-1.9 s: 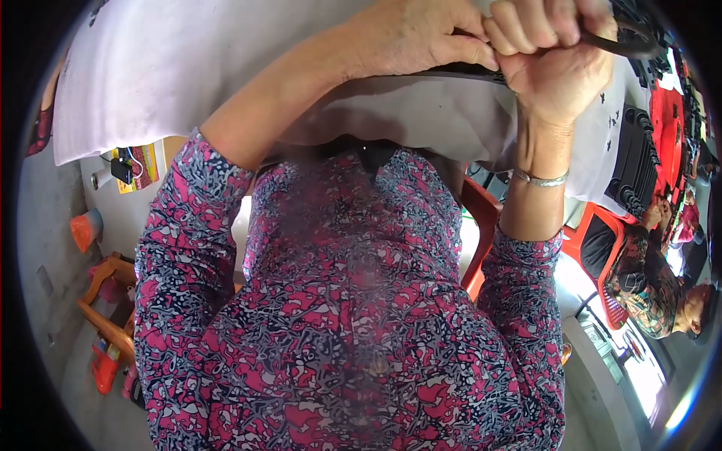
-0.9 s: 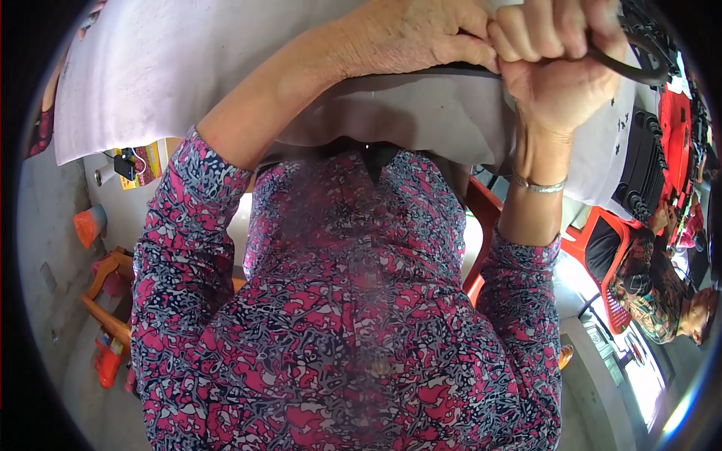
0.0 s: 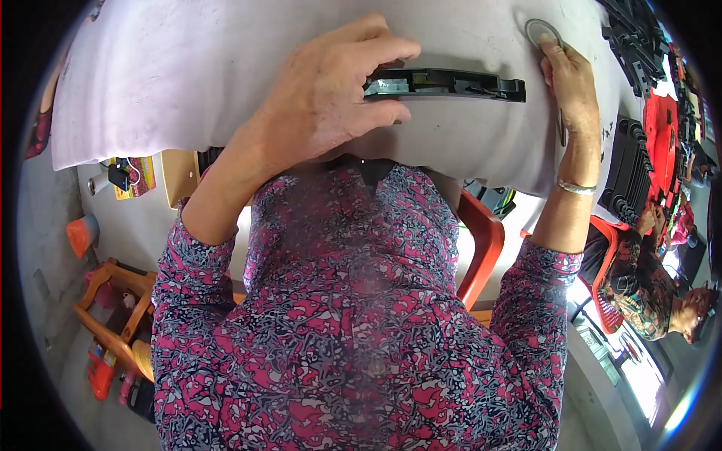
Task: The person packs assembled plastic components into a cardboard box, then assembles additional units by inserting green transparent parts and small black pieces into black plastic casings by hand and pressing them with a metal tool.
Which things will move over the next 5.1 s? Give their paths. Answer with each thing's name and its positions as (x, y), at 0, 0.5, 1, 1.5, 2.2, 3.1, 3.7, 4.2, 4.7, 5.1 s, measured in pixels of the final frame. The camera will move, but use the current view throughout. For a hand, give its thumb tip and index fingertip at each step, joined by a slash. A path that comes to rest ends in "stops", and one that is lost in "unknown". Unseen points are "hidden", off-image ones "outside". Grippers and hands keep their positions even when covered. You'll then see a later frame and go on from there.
metal rod tool with ring handle: (554, 65) (541, 67) (541, 67) (541, 67) (541, 67) (541, 67) (528, 53) (525, 59) (595, 69) (603, 113)
long black plastic casing: (417, 82) (416, 85) (435, 52) (427, 84) (395, 93) (406, 94) (418, 94) stops
left hand: (394, 103)/(404, 56) (388, 101)/(404, 65) (388, 44)/outside (424, 100)/(442, 42) (386, 106)/(417, 69) (388, 116)/(420, 99) (396, 122)/(419, 103) (391, 116)/(419, 100) stops
right hand: (542, 32)/(541, 60) (491, 75)/(505, 46) (454, 112)/(482, 99) (467, 104)/(492, 85) (446, 97)/(464, 111) (457, 93)/(475, 90) (514, 66)/(526, 58) (529, 63)/(537, 42) (584, 79)/(596, 72) (652, 91)/(588, 98)

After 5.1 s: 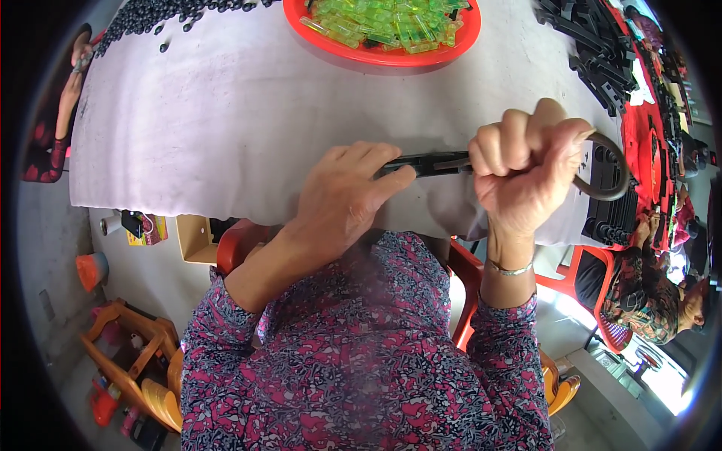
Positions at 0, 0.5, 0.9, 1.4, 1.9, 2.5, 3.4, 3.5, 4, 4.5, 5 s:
metal rod tool with ring handle: (553, 165) (520, 155) (487, 213) (527, 167) (525, 166) (525, 165) (524, 178) (529, 177) (526, 135) (503, 139) (503, 139)
left hand: (382, 186)/(407, 172) (381, 186)/(406, 172) (385, 192)/(409, 173) (385, 187)/(411, 170) (382, 185)/(408, 171) (382, 185)/(410, 171) (383, 177)/(409, 163) (385, 178)/(409, 163) (384, 178)/(399, 143) (380, 182)/(394, 145) (382, 178)/(396, 135)
right hand: (596, 131)/(538, 154) (549, 115)/(504, 151) (478, 181)/(454, 198) (548, 133)/(508, 168) (551, 132)/(502, 171) (559, 142)/(499, 171) (534, 114)/(486, 156) (539, 114)/(496, 157) (511, 124)/(518, 123) (429, 202)/(438, 169) (418, 196)/(436, 149)

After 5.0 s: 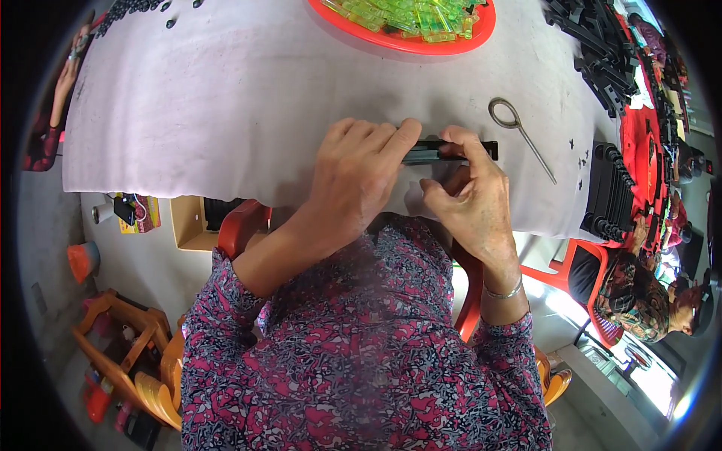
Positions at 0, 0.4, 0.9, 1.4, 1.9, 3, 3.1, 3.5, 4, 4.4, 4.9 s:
metal rod tool with ring handle: (526, 135) (526, 135) (518, 126) (565, 124) (544, 154) (544, 152) (547, 153) (545, 154) (540, 154) (540, 138) (536, 131)
left hand: (395, 164)/(414, 122) (397, 164)/(416, 126) (399, 170)/(422, 154) (400, 169)/(417, 153) (403, 170)/(420, 150) (396, 172)/(424, 159) stops
right hand: (430, 184)/(450, 138) (465, 153)/(475, 139) (499, 125)/(514, 104) (567, 119)/(555, 121) (587, 119)/(538, 151) (579, 117)/(542, 156) (581, 119)/(544, 158) (580, 119)/(541, 158) (577, 115)/(538, 155) (566, 98)/(541, 137) (557, 94)/(537, 131)

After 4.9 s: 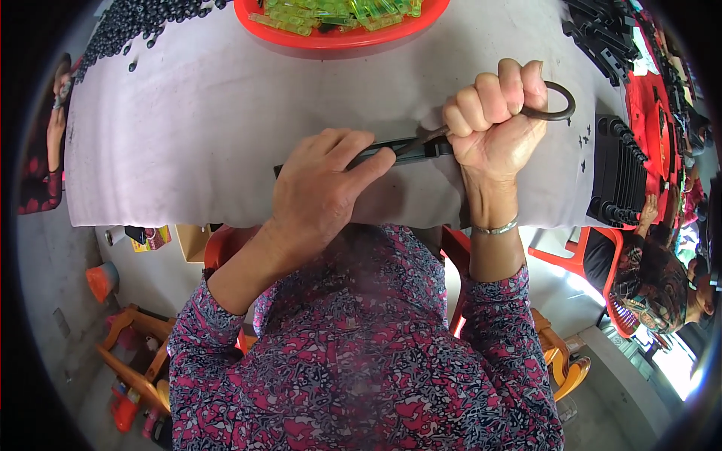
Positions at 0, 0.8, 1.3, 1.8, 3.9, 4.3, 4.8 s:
metal rod tool with ring handle: (507, 112) (498, 114) (534, 121) (503, 94) stops
long black plastic casing: (368, 154) (364, 156) (374, 151) (373, 152) (135, 144) (128, 142) (126, 159)
left hand: (357, 174)/(383, 157) (356, 174)/(381, 155) (365, 166)/(387, 150) (360, 168)/(366, 133) (139, 165)/(122, 162) (151, 171)/(120, 158) (254, 331)/(244, 341)
right hand: (535, 62)/(514, 110) (532, 58)/(510, 107) (576, 68)/(554, 112) (492, 78)/(499, 88) (500, 77)/(505, 77) outside outside

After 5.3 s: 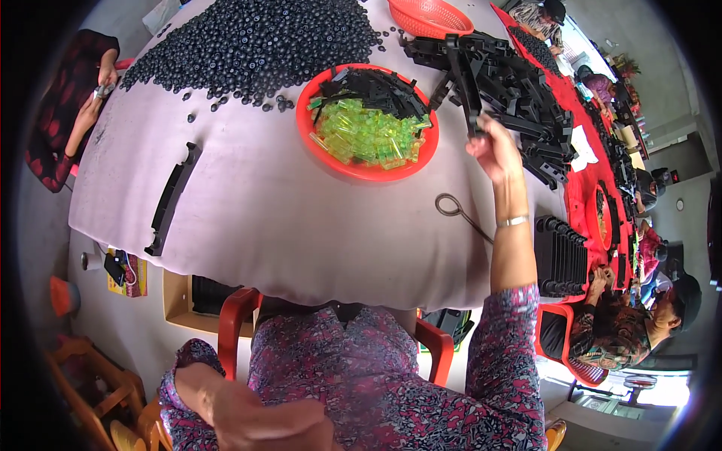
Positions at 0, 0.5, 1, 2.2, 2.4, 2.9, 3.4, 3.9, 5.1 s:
long black plastic casing: (465, 87) (384, 259) (364, 247) (366, 237) (354, 238) (366, 261) (361, 258) (369, 256) (374, 261)
small green transparent vial: hidden hidden hidden (413, 153) (429, 170) (395, 256) (383, 257) hidden (384, 259)
left hand: outside/(361, 450) (349, 262)/(366, 218) (339, 254)/(346, 232) (384, 270)/(368, 216) (351, 282)/(347, 230) (333, 258)/(364, 232) (344, 263)/(368, 236) (375, 256)/(379, 238) (369, 258)/(373, 251)
right hand: (478, 121)/(475, 122) (428, 263)/(421, 259) (420, 231)/(418, 235) (418, 153)/(423, 148) (436, 175)/(434, 175) (411, 258)/(406, 249) (402, 262)/(397, 253) (391, 258)/(393, 252) (410, 276)/(406, 263)

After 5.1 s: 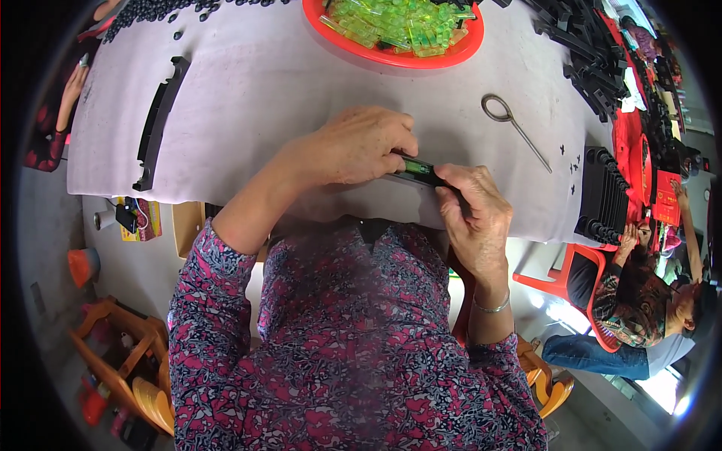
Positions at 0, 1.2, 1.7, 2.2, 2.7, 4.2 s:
metal rod tool with ring handle: (518, 127) (513, 121) (525, 145) (526, 173) (482, 173) (498, 176)
left hand: (396, 165)/(401, 158) (393, 183)/(398, 153) (394, 182)/(395, 154) (400, 179)/(400, 150) stops
right hand: (446, 190)/(442, 172) (485, 112)/(508, 98) (505, 129)/(507, 130) (601, 143)/(534, 179) (534, 118)/(493, 174) (547, 121)/(509, 177)

